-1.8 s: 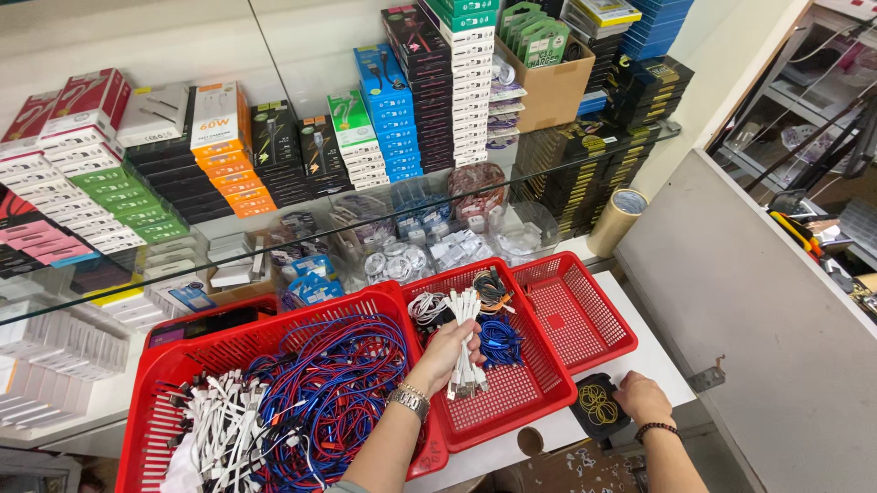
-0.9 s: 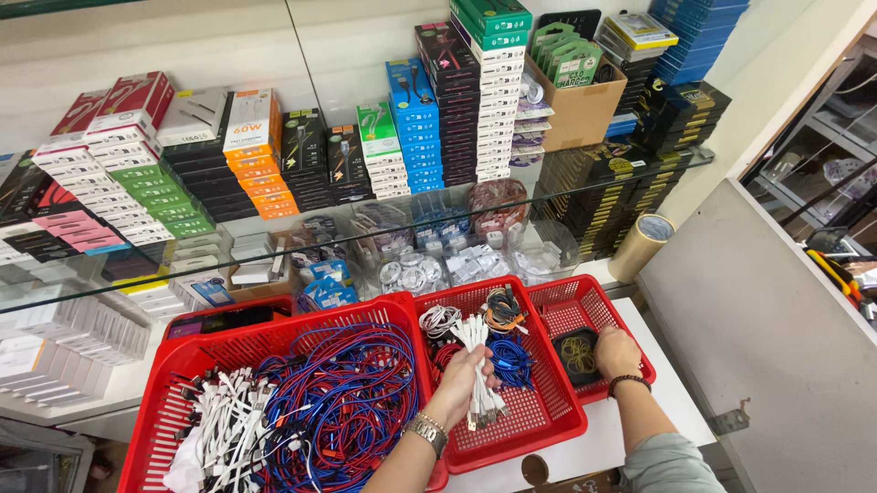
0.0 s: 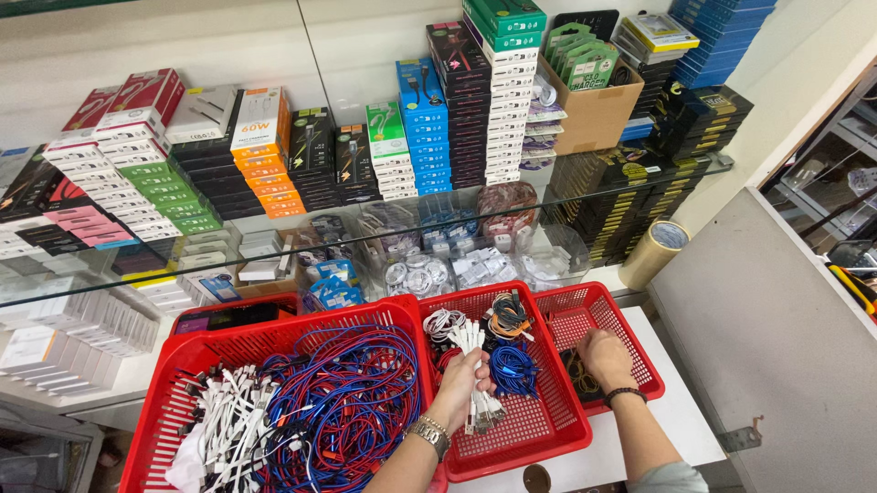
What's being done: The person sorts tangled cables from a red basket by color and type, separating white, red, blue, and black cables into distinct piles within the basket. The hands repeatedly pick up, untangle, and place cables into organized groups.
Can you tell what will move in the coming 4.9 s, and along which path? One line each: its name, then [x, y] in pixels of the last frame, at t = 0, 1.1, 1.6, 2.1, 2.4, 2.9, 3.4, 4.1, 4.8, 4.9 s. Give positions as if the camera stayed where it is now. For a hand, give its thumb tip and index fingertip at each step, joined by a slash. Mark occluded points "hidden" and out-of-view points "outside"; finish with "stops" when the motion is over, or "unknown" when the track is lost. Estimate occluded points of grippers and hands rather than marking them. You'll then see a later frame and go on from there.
small black tray of rubber bands: [578, 375] [578, 375] [581, 374] [584, 372] [582, 375] [597, 324] [407, 222] [397, 217] stops
thick bundle of short white cables: [476, 374] [474, 352] [480, 355] [476, 354] [450, 350] [440, 345] [388, 338] [370, 344] [376, 352] [350, 365]
thin rubber band: hidden [505, 341] [542, 328] hidden hidden hidden hidden [393, 309] hidden hidden
left hand: [482, 344]/[489, 357] [491, 335]/[501, 342] [495, 332]/[506, 342] [489, 328]/[500, 337] [463, 324]/[475, 329] [452, 318]/[463, 322] [397, 309]/[411, 313] [377, 316]/[387, 324] [373, 365]/[383, 365] [357, 359]/[367, 363]
right hand: [571, 335]/[583, 338] [512, 333]/[506, 336] [556, 319]/[547, 313] [608, 357]/[608, 360] [594, 364]/[606, 359] [625, 316]/[629, 308] [429, 221]/[435, 221] [415, 293]/[410, 305] [356, 368]/[366, 337] [366, 365]/[376, 329]

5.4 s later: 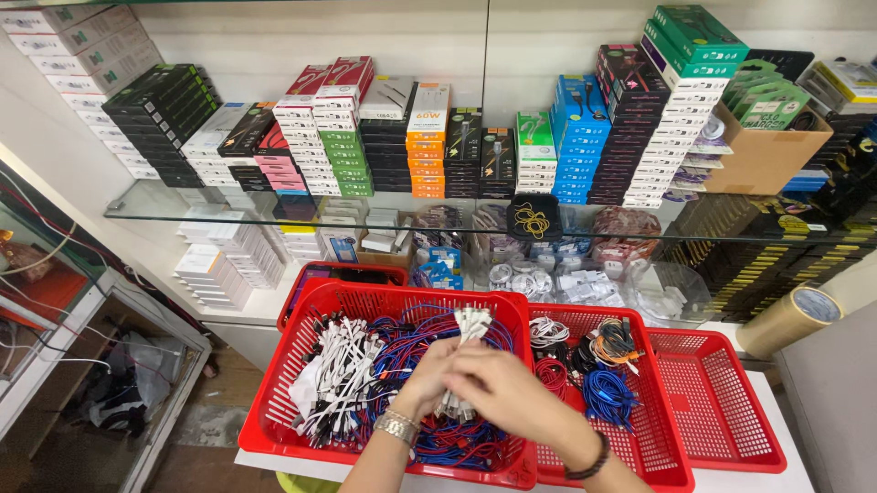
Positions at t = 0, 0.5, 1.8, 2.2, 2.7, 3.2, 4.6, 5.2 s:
thick bundle of short white cables: [465, 359] [452, 358] [492, 372] [488, 361] [465, 357] [442, 343] [515, 371] [583, 356]
thin rubber band: hidden [501, 341] [495, 347] [481, 347] [474, 337] [475, 335] [516, 361] [571, 345]
left hand: [473, 342]/[483, 346] [465, 340]/[476, 333] [497, 359]/[496, 350] [470, 335]/[471, 342] [470, 335]/[479, 338] [446, 318]/[453, 319] [513, 375]/[513, 362] [562, 334]/[576, 347]
right hand: [454, 382]/[453, 379] [566, 330]/[558, 340] [492, 343]/[499, 333] [487, 349]/[491, 341] [484, 327]/[507, 290] [533, 329]/[523, 359] [514, 334]/[508, 323] [566, 363]/[564, 345]

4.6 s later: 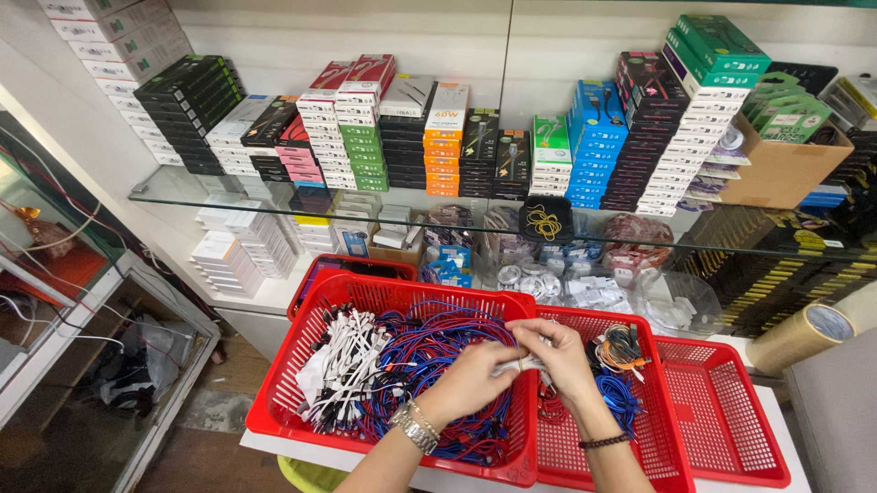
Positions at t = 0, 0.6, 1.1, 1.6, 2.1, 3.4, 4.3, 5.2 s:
thick bundle of short white cables: [522, 363] [590, 355] [704, 391] [643, 374] stops
thin rubber band: [522, 359] [578, 347] hidden hidden hidden hidden hidden hidden
small bunch of short white cables: hidden hidden hidden hidden hidden [418, 329] [409, 332] [455, 377]
left hand: [519, 372]/[519, 359] [569, 336]/[582, 350] [568, 359]/[580, 362] [352, 332]/[349, 330] [341, 350]/[338, 352] [364, 335]/[353, 336] [411, 333]/[396, 299] [330, 338]/[328, 331]
right hand: [521, 333]/[516, 322] [571, 365]/[570, 347] [674, 369]/[703, 346] [481, 335]/[476, 320] [398, 383]/[392, 373] [413, 323]/[406, 335] [415, 313]/[404, 313] [440, 353]/[430, 365]

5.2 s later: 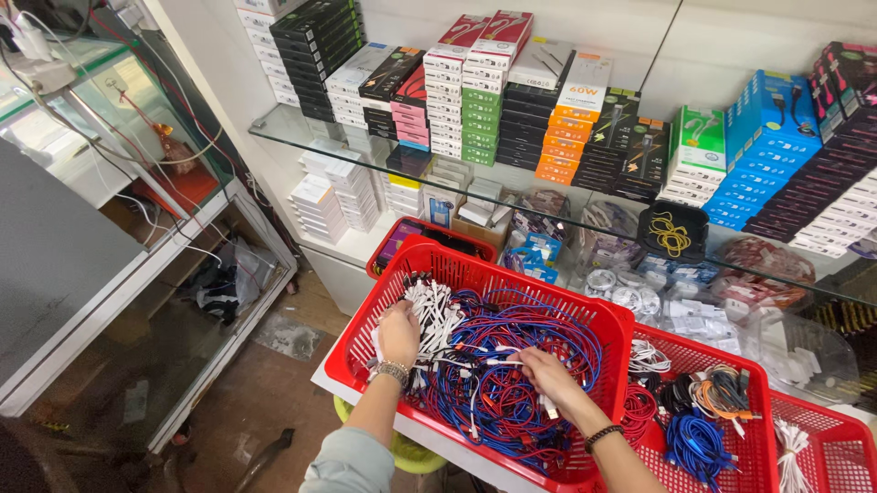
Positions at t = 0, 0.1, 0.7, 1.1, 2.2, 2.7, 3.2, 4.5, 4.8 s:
small bunch of short white cables: [529, 375] [525, 372] [493, 318] [493, 333] [469, 361] [393, 344] [417, 342] [440, 341] [435, 341]
left hand: [413, 307]/[411, 298] [413, 307]/[416, 303] [471, 306]/[471, 308] [491, 329]/[497, 334] [469, 322]/[485, 335] [390, 313]/[406, 305] [408, 316]/[427, 307] [443, 310]/[450, 324] [444, 314]/[448, 327]
right hand: [519, 348]/[505, 357] [512, 359]/[499, 363] [491, 314]/[480, 307] [493, 324]/[484, 324] [458, 344]/[453, 354] [445, 337]/[438, 314] [441, 306]/[444, 295] [445, 307]/[442, 294] [442, 312]/[432, 297]

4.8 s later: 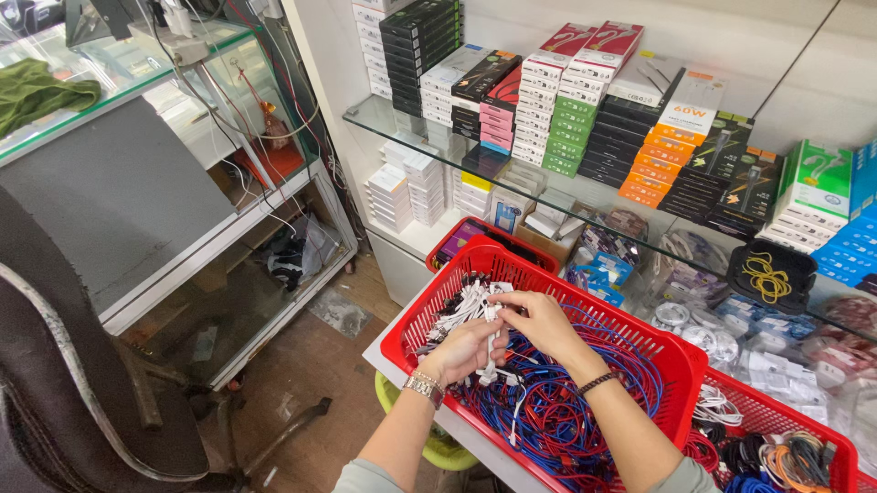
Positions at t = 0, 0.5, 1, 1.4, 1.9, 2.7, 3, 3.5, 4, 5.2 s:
small bunch of short white cables: [491, 342] [450, 331] [447, 333] [456, 339] [482, 355] [492, 350] [496, 360] [432, 318] [483, 345] [431, 330]
left hand: [505, 318]/[506, 331] [457, 297]/[465, 306] [451, 299]/[462, 306] [454, 302]/[471, 306] [488, 317]/[509, 324] [482, 310]/[515, 317] [491, 314]/[518, 325] [430, 283]/[441, 296] [478, 302]/[498, 313] [428, 291]/[438, 303]
right hand: [502, 315]/[493, 299] [495, 366]/[495, 360] [488, 373]/[490, 355] [513, 331]/[518, 321] [516, 313]/[509, 309] [493, 334]/[490, 356] [486, 339]/[487, 361] [522, 402]/[518, 393] [494, 333]/[485, 346] [492, 352]/[471, 334]

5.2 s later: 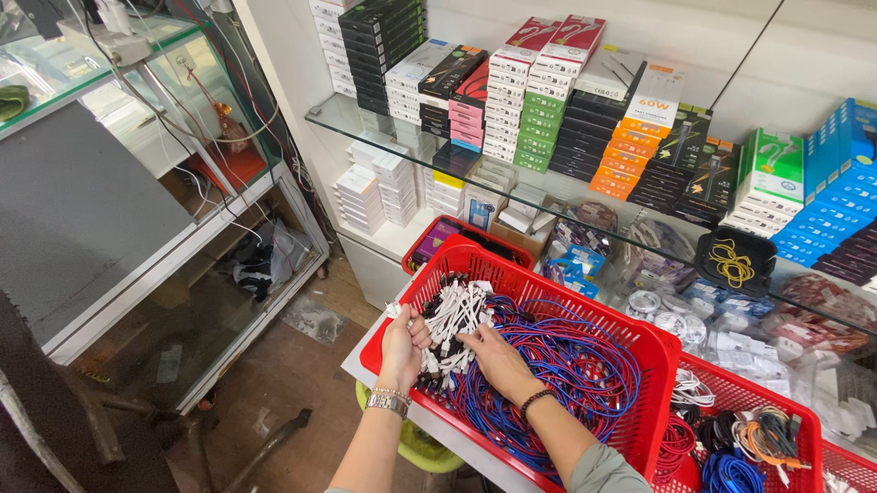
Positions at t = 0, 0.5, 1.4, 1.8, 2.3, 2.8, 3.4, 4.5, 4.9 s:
small bunch of short white cables: [411, 337] [422, 336] [436, 339] [464, 350] [430, 334] [460, 345] [473, 351] [498, 353] [459, 342]
left hand: [406, 296]/[417, 309] [420, 297]/[429, 308] [434, 304]/[449, 312] [469, 309]/[482, 322] [431, 298]/[442, 314] [465, 304]/[484, 316] [487, 318]/[496, 329] [504, 317]/[529, 330] [468, 307]/[474, 315]
right hand: [474, 354]/[453, 337] [476, 352]/[465, 345] [488, 309]/[488, 315] [463, 331]/[460, 338] [514, 341]/[518, 325] [501, 316]/[501, 317] [535, 325]/[534, 315] [520, 333]/[515, 327] [480, 311]/[478, 302]

